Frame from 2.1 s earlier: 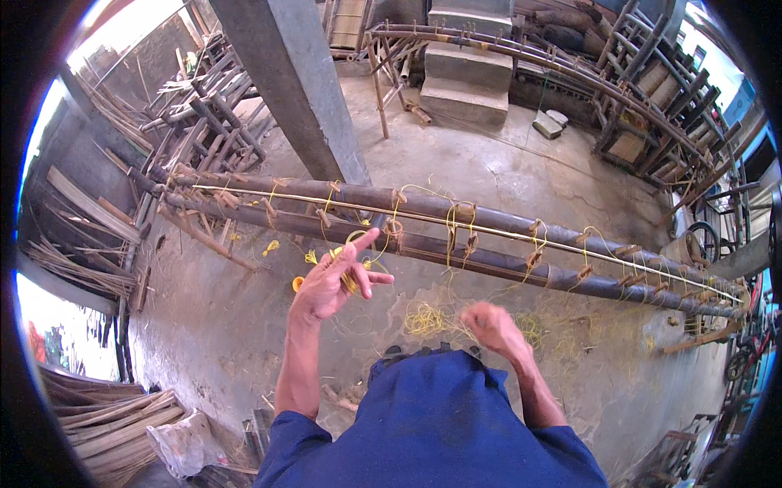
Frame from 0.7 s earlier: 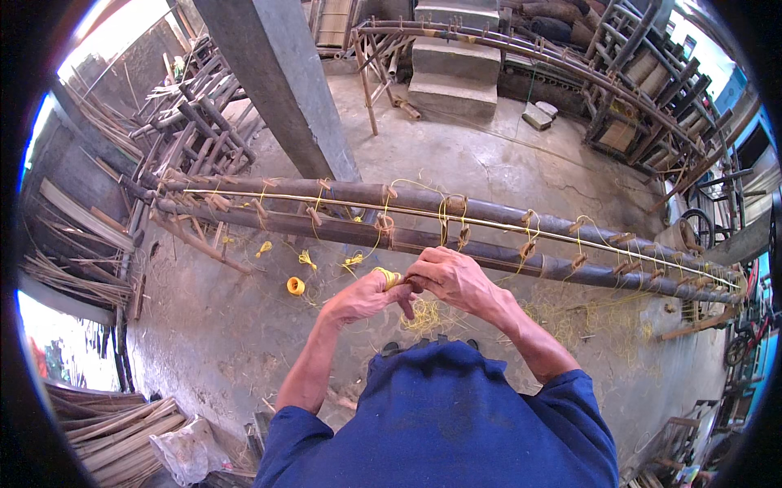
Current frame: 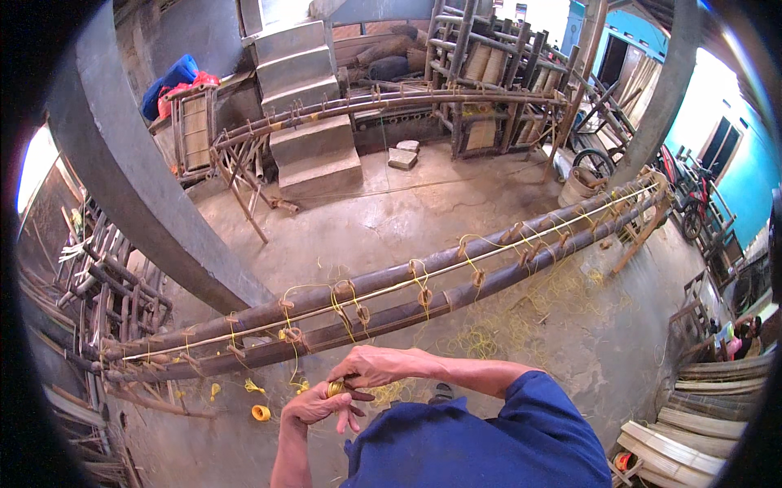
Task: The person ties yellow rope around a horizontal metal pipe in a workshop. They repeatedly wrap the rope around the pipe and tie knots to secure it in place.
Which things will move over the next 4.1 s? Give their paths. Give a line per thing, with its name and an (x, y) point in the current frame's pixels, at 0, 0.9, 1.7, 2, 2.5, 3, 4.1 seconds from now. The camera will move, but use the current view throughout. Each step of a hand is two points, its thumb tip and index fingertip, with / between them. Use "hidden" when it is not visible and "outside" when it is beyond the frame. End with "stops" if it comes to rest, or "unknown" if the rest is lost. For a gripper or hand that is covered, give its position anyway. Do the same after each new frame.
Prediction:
yellow rope: (336, 389) (313, 369) (315, 373) (311, 387) (275, 398) (281, 405) (338, 356)
left hand: (348, 394)/(352, 417) (357, 355)/(356, 342) (353, 374)/(352, 374) (356, 382)/(353, 383) (314, 396)/(314, 401) (323, 401)/(323, 408) (330, 362)/(331, 369)
right hand: (347, 386)/(330, 383) (354, 351)/(346, 344) (337, 360)/(347, 355) (338, 363)/(355, 364) (308, 328)/(307, 321) (303, 319)/(305, 316) (332, 323)/(331, 333)

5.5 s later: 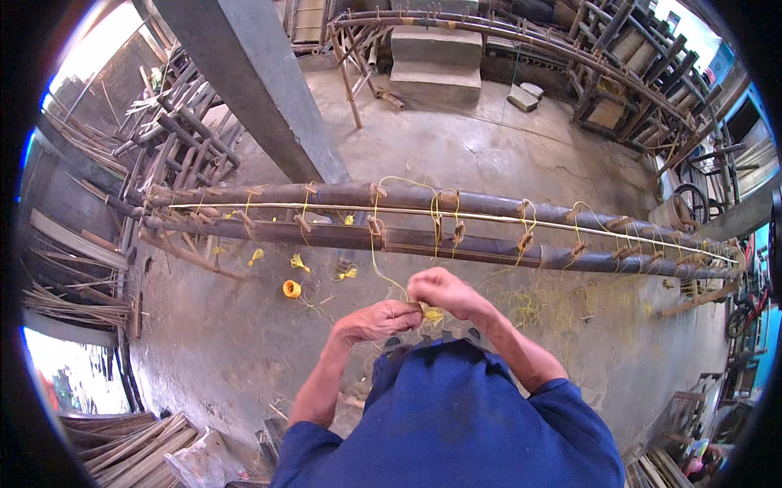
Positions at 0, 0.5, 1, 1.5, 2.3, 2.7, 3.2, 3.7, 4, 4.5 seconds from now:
yellow rope: (431, 315) (370, 258) (358, 284) (365, 309) stops
yellow rope: (403, 179) (403, 179) (403, 179) (416, 179) (448, 247) (450, 281) (445, 277) (438, 295) (425, 277) (404, 276)
left hand: (413, 300)/(407, 315) (384, 266)/(392, 279) (368, 288)/(379, 292) (394, 337)/(390, 332) (433, 326)/(434, 317) (508, 356)/(517, 346) (447, 237)/(481, 236) (451, 294)/(470, 278) (438, 280)/(453, 272) (430, 267)/(462, 247)
right hand: (414, 283)/(414, 290) (405, 287)/(404, 294) (393, 284)/(389, 277) (433, 183)/(439, 176) (478, 274)/(483, 282) (571, 298)/(554, 305) (473, 301)/(463, 317) (487, 274)/(476, 296) (478, 276)/(470, 299) (459, 277)/(453, 297)

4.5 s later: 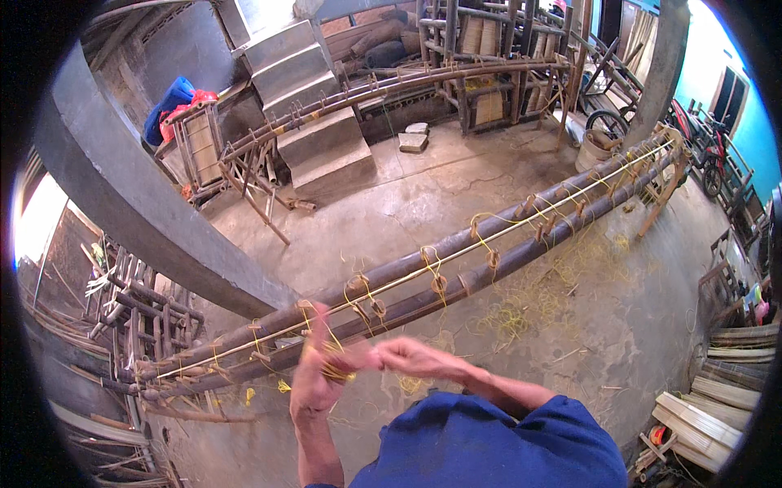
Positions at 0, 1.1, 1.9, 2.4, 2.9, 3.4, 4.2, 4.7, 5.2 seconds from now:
yellow rope: (335, 368) (359, 373) (300, 346) (306, 346) (329, 357) (338, 361) (357, 340) (360, 341) (378, 370)
left hand: (336, 357)/(361, 328) (367, 375)/(389, 356) (300, 331)/(306, 306) (327, 344)/(329, 321) (350, 349)/(371, 348) (359, 361)/(379, 371) (355, 348)/(369, 350) (384, 352)/(389, 347) (386, 371)/(382, 367)
right hand: (375, 350)/(383, 367) (383, 329)/(390, 343) (394, 370)/(401, 372) (378, 358)/(385, 367) (392, 330)/(373, 315) (372, 357)/(353, 347) (372, 342)/(365, 335) (376, 336)/(370, 328) (366, 356)/(381, 353)

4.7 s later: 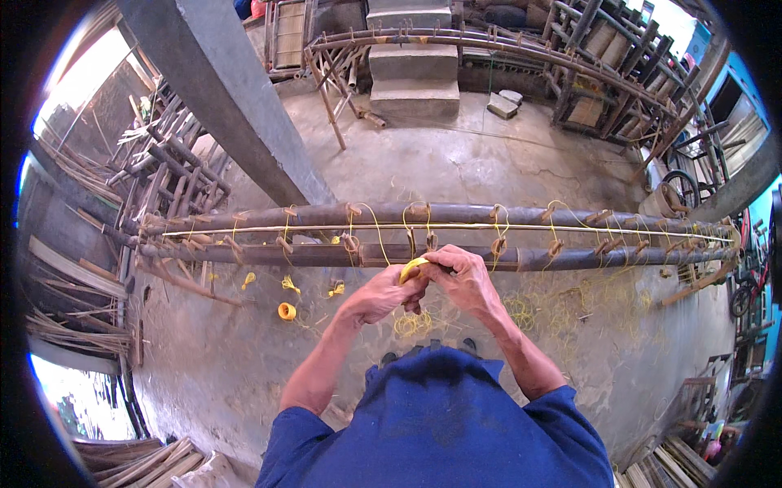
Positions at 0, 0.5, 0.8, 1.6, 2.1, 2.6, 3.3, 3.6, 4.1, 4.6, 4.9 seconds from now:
yellow rope: (412, 268) (407, 305) (383, 298) (324, 258) (372, 267) (407, 303) (375, 315) (371, 271) (359, 272) (375, 292) (386, 316)
left hand: (426, 289)/(431, 286) (410, 309)/(406, 303) (390, 305)/(386, 308) (331, 269)/(344, 270) (371, 273)/(372, 284) (383, 291)/(389, 300) (392, 316)/(389, 327) (369, 279)/(377, 290) (361, 283)/(369, 295) (371, 300)/(381, 305) (375, 318)/(371, 310)
right hand: (427, 270)/(422, 258) (401, 286)/(414, 289) (381, 282)/(396, 286) (352, 258)/(357, 256) (382, 242)/(382, 253) (387, 274)/(394, 284) (388, 307)/(393, 311) (385, 297)/(380, 301) (379, 302)/(383, 307) (383, 306)/(382, 295) (390, 290)/(388, 288)

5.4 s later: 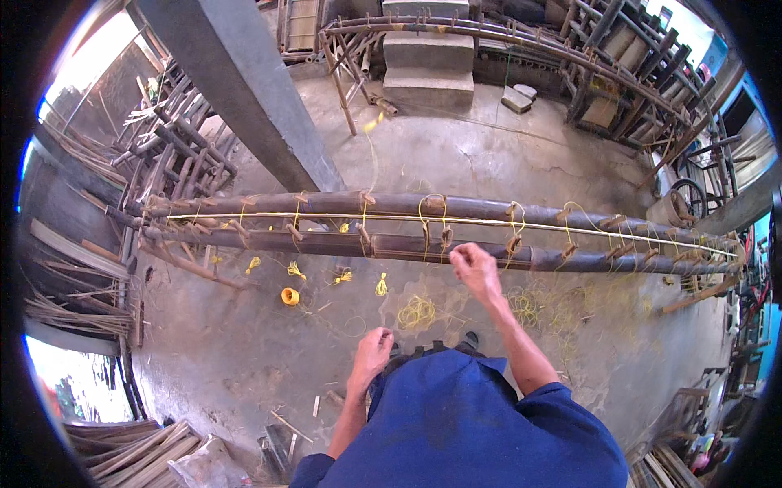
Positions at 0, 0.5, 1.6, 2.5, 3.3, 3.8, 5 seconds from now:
yellow rope: (444, 238) (447, 272) (531, 377) (498, 310) (472, 280) (484, 306) (487, 308)
left hand: (392, 337)/(389, 332) (439, 345)/(437, 341) (531, 386)/(542, 379) (521, 291)/(539, 274) (496, 292)/(506, 289) (495, 313)/(508, 283) (505, 314)/(508, 316)
right hand: (453, 251)/(456, 251) (452, 285)/(450, 286) (570, 320)/(556, 338) (535, 312)/(530, 328) (519, 300)/(514, 320) (526, 276)/(519, 296) (536, 249)/(533, 269)

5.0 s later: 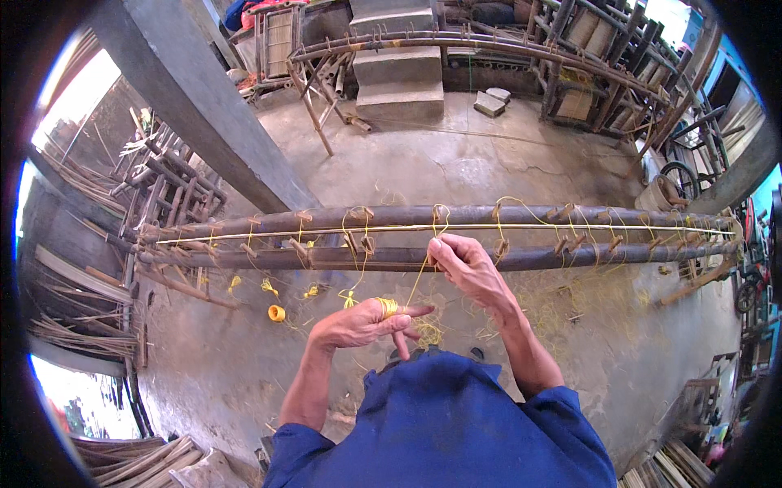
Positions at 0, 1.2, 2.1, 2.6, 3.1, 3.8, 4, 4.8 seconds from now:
yellow rope: (387, 307) (345, 272) (378, 286) (385, 305) (411, 281) (410, 288) (406, 300) (385, 312)
left hand: (405, 314)/(420, 318) (359, 263)/(364, 232) (398, 297)/(405, 301) (404, 316)/(410, 333) (408, 282)/(404, 258) (409, 298)/(412, 299) (411, 306)/(410, 306) (377, 320)/(374, 325)
right hand: (434, 247)/(438, 268) (406, 310)/(404, 305) (409, 297)/(402, 288) (398, 304)/(380, 291) (423, 284)/(422, 277) (406, 294)/(405, 261) (402, 290)/(411, 290) (381, 237)/(385, 235)

